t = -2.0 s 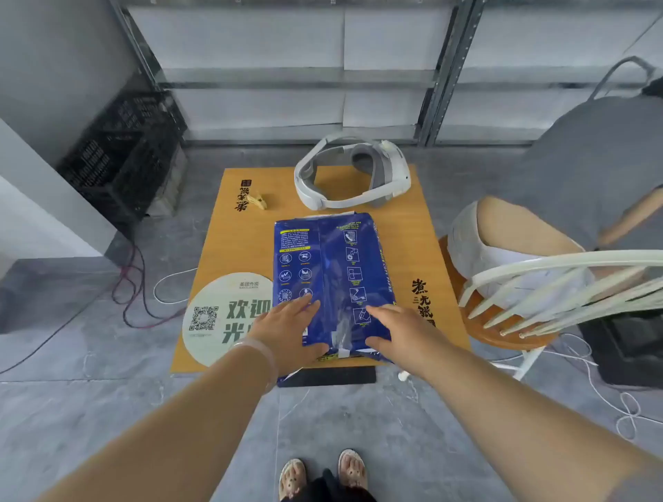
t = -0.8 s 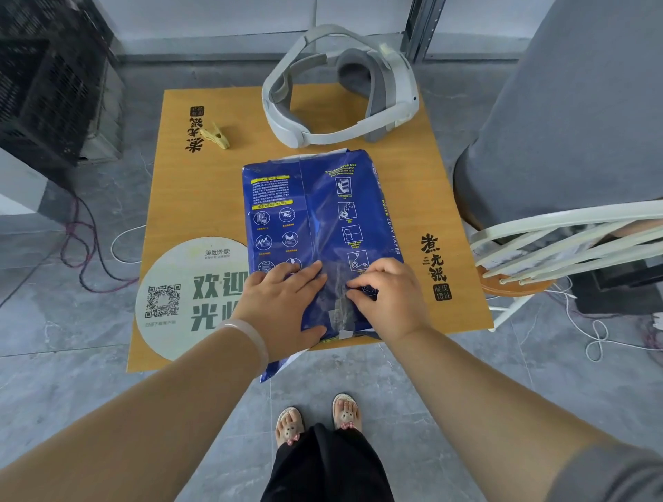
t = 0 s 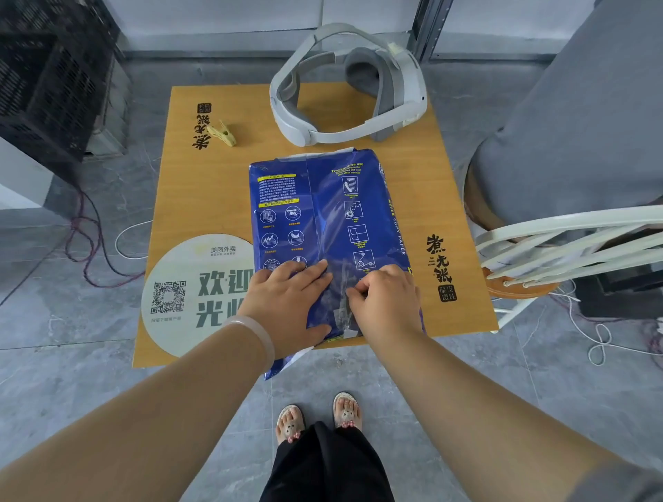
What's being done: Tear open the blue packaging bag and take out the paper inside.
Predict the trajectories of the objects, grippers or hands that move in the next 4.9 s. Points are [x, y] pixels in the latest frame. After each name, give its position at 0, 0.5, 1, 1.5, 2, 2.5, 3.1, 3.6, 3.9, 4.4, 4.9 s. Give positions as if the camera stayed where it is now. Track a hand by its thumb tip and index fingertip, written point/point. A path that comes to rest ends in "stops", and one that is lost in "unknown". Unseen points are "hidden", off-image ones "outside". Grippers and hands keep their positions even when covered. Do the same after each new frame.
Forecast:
right hand: [348, 282]/[359, 281] [357, 283]/[360, 267] [355, 287]/[358, 268] [355, 285]/[356, 274] [352, 285]/[356, 270] [354, 272]/[355, 276] [355, 307]/[361, 284] [351, 289]/[357, 261] [356, 269]/[357, 255] [352, 254]/[357, 252] [355, 274]/[360, 265]

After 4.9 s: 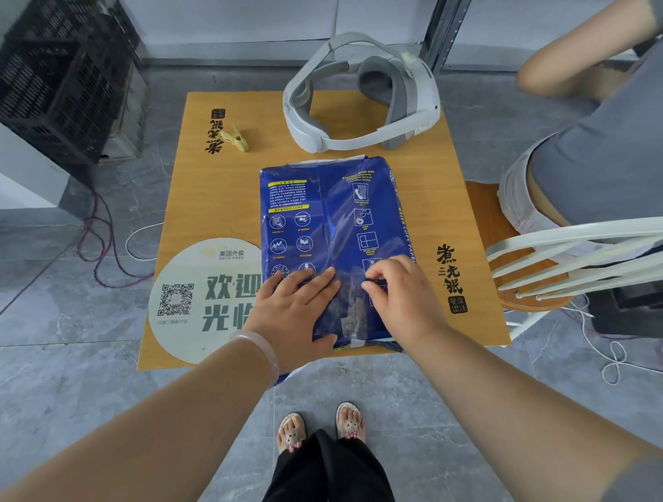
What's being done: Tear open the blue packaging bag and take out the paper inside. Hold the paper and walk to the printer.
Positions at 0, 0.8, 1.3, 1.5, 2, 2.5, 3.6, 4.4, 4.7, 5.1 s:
left hand: [340, 331]/[339, 274] [340, 331]/[339, 272] [338, 331]/[339, 273] [339, 330]/[339, 273] [337, 329]/[338, 274] [336, 331]/[336, 280] [246, 302]/[245, 292] [270, 336]/[289, 304] [285, 311]/[278, 268] [285, 363]/[251, 301]
right hand: [364, 281]/[369, 273] [361, 328]/[364, 336] [373, 449]/[373, 446] [378, 479]/[370, 466] [368, 377]/[357, 359] [348, 349]/[346, 290] [446, 270]/[456, 256] [386, 328]/[379, 282] [394, 318]/[397, 270] [399, 326]/[408, 274]

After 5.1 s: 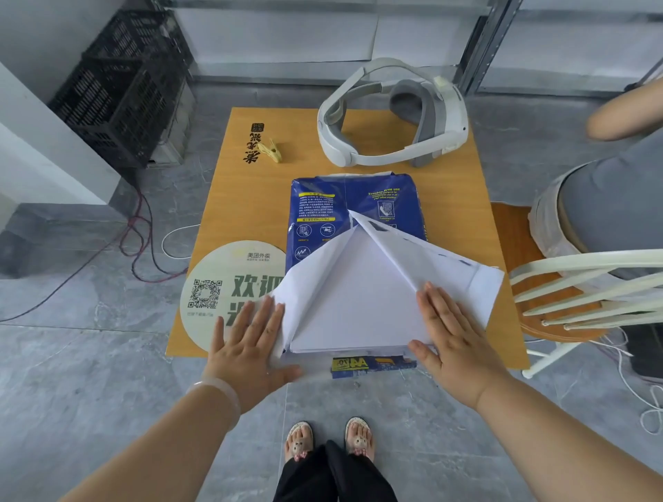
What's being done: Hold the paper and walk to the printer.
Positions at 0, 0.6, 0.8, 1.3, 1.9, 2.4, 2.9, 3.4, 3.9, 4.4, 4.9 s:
stack of white paper: [357, 298] [357, 298] [365, 298] [363, 298] [368, 309] [370, 318] [370, 315] [372, 320] [370, 383] outside outside
left hand: [301, 363]/[274, 300] [284, 351]/[303, 350] [284, 356]/[297, 349] [284, 354]/[292, 348] [291, 354]/[296, 349] [304, 372]/[302, 363] [311, 348]/[306, 352] [314, 351]/[313, 351] [299, 426]/[296, 422] outside unknown
right hand: [414, 337]/[426, 287] [451, 353]/[434, 346] [450, 353]/[432, 346] [438, 335]/[433, 344] [437, 364]/[444, 362] [441, 360]/[445, 357] [433, 345]/[434, 346] [432, 349]/[431, 347] [446, 442]/[445, 435] outside outside

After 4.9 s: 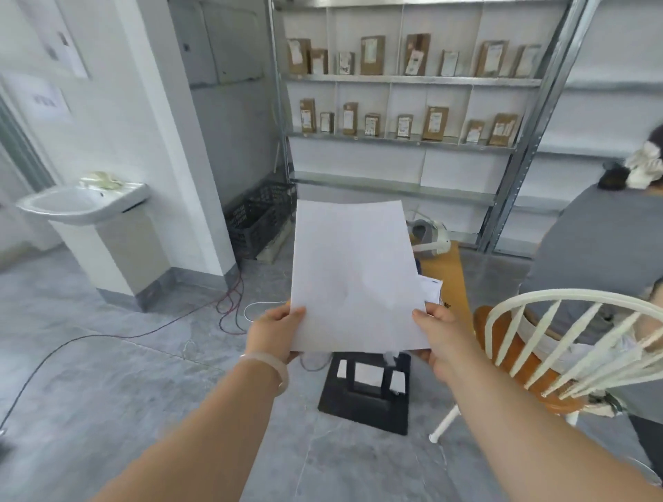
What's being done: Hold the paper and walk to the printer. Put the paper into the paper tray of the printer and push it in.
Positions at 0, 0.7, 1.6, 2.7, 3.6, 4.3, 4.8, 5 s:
stack of white paper: [354, 276] outside hidden hidden hidden hidden hidden hidden
left hand: [301, 307]/[304, 303] outside unknown
right hand: [413, 310]/[410, 303] [47, 182]/[31, 177] unknown

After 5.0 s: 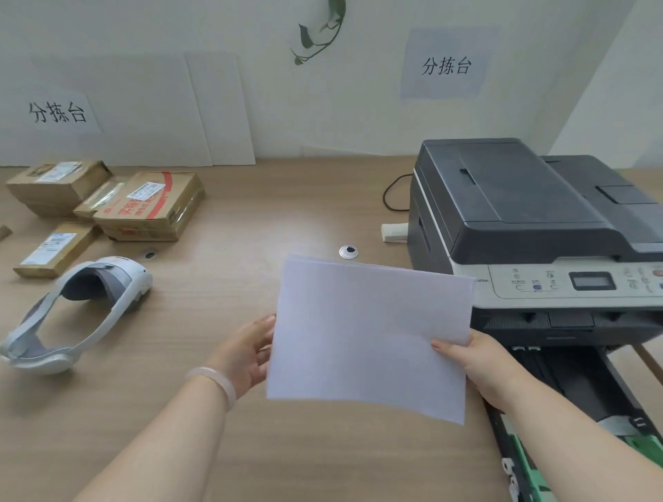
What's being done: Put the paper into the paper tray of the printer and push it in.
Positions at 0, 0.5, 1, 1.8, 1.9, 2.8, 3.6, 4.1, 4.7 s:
stack of white paper: [373, 334] [364, 349] [364, 346] [345, 334] [346, 344] [376, 339] [367, 369] [444, 484] outside
left hand: [277, 322]/[283, 320] [316, 375]/[317, 384] [309, 363]/[308, 375] [310, 367]/[312, 364] [307, 373]/[308, 369] [348, 364]/[349, 359] [334, 375]/[335, 371] [394, 473]/[396, 468] outside/[592, 492]
right hand: [428, 344]/[423, 333] [416, 377]/[414, 383] [416, 374]/[416, 384] [378, 357]/[371, 348] [379, 360]/[373, 348] [403, 365]/[399, 357] [417, 353]/[408, 358] [506, 466]/[491, 480] outside

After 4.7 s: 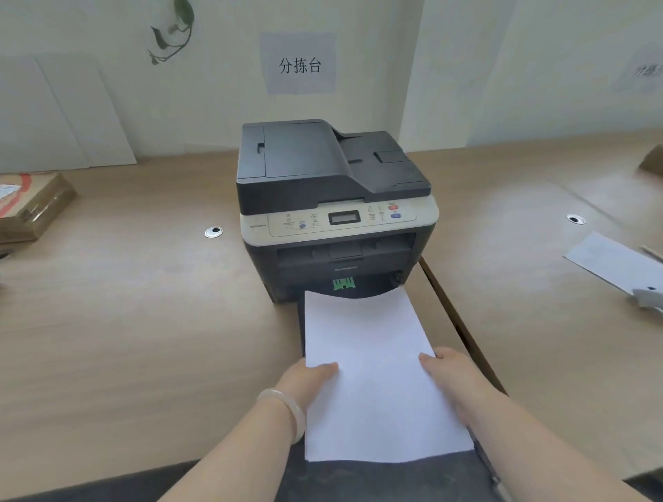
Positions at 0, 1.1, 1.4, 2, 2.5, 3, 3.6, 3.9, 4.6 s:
stack of white paper: [373, 375] [366, 333] [364, 330] [362, 326] [362, 327] [362, 327] [362, 327] [362, 327] hidden
black printer paper tray: [373, 378] [373, 378] [373, 378] [373, 378] [373, 378] [373, 378] [363, 352] [358, 331] [349, 304]
left hand: [337, 362]/[330, 364] [323, 334]/[321, 324] [324, 324]/[322, 321] [311, 306]/[319, 318] [319, 339]/[311, 335] [319, 344]/[311, 337] [326, 418]/[322, 358] [320, 361]/[295, 303] [304, 304]/[268, 278]
right hand: [423, 358]/[421, 370] [404, 322]/[399, 323] [396, 318]/[398, 317] [407, 312]/[406, 307] [420, 333]/[412, 325] [415, 336]/[412, 323] [449, 401]/[419, 353] [421, 346]/[416, 300] [396, 291]/[409, 266]

